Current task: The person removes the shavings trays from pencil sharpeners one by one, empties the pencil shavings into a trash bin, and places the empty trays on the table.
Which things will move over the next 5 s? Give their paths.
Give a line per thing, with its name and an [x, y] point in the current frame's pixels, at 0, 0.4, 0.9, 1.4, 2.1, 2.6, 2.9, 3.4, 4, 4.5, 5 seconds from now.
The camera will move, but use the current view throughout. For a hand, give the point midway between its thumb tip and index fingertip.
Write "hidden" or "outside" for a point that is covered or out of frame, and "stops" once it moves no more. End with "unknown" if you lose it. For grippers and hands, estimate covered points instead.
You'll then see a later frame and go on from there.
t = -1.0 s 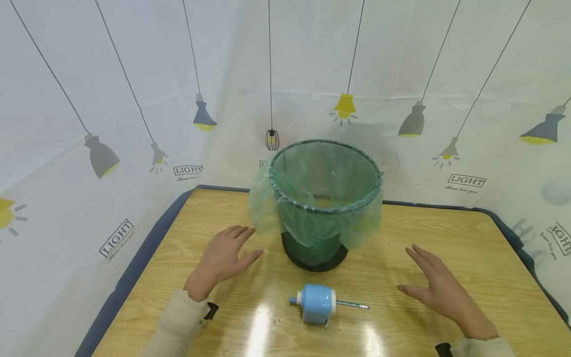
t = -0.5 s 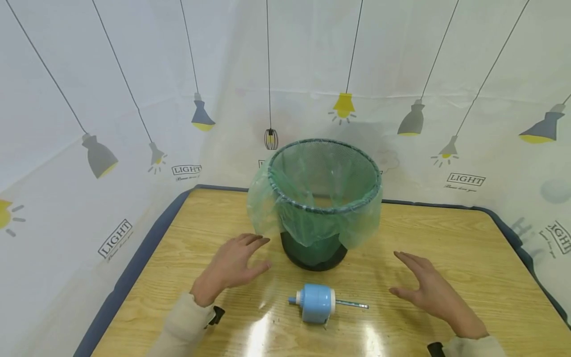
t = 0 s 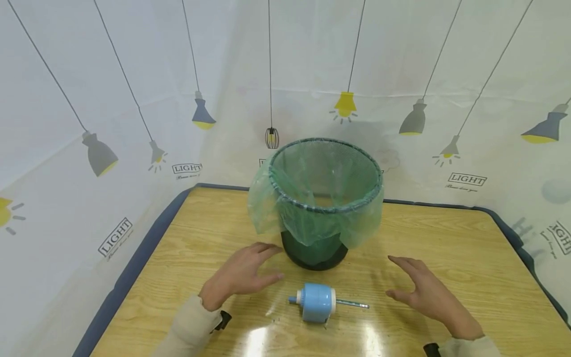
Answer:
blue pencil sharpener with pencil: [317, 302] [317, 302] [317, 302] [317, 302] [317, 302] [318, 302] [319, 302] [318, 301] [316, 298] [313, 290] [313, 283]
left hand: [284, 258] [296, 267] [306, 274] [314, 286] [315, 297] [317, 298] [320, 298] [320, 297] [318, 293] [314, 284] [314, 277]
right hand: [382, 268] [379, 270] [380, 273] [380, 275] [378, 275] [377, 275] [376, 275] [376, 275] [372, 275] stops

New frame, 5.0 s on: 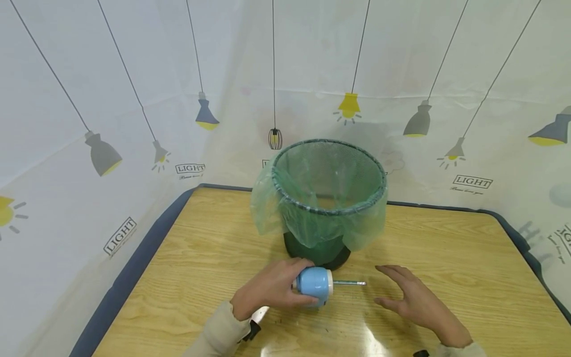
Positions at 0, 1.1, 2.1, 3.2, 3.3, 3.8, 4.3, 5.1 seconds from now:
right hand: [372, 277] [355, 278] [338, 282] [328, 283] stops

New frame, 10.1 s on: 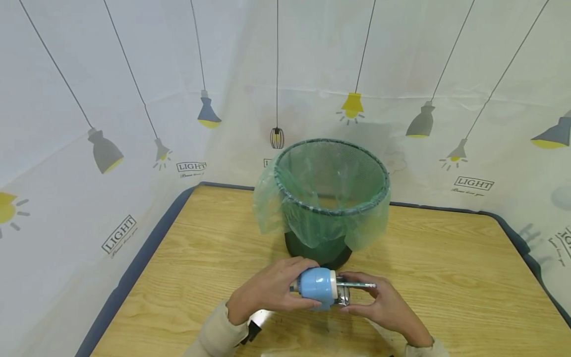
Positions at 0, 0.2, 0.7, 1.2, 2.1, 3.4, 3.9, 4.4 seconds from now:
blue pencil sharpener with pencil: [317, 287] [317, 287] [317, 287] [315, 287] [310, 286] [305, 289] [305, 293] [305, 297]
translucent shavings tray: [342, 296] [342, 296] [343, 295] [343, 294] [348, 292] [369, 271] [375, 270] [379, 270]
left hand: [320, 282] [320, 282] [320, 282] [319, 282] [312, 281] [308, 283] [308, 286] [308, 289]
right hand: [338, 286] [339, 286] [340, 287] [341, 287] [351, 285] [371, 268] [376, 266] [380, 264]

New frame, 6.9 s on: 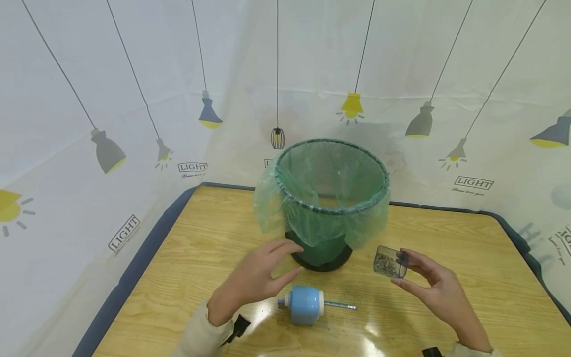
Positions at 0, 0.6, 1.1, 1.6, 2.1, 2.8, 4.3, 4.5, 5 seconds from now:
translucent shavings tray: [391, 263] [396, 256] [401, 251] [404, 245] [402, 230] [392, 205] [361, 189] stops
trash bin with green liner: [327, 204] [327, 204] [327, 204] [327, 204] [329, 205] [338, 210] hidden [340, 213] [340, 212]
left hand: [304, 257] [300, 218] [312, 207] [312, 209] [314, 215] [322, 224] unknown
right hand: [392, 258] [398, 252] [402, 249] [406, 244] [404, 231] [395, 207] [366, 192] stops

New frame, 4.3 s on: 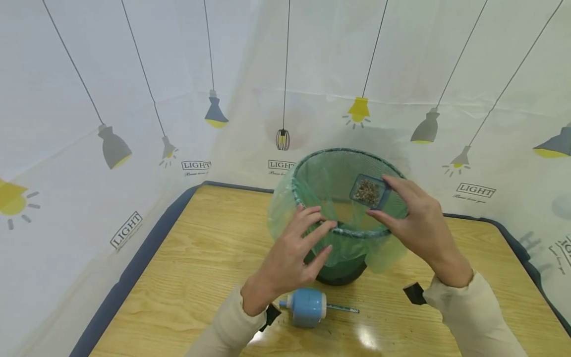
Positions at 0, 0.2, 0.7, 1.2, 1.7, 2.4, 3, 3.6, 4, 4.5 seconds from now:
translucent shavings tray: [368, 192] [368, 192] [366, 191] [365, 190] [364, 190] [363, 188] [362, 186] stops

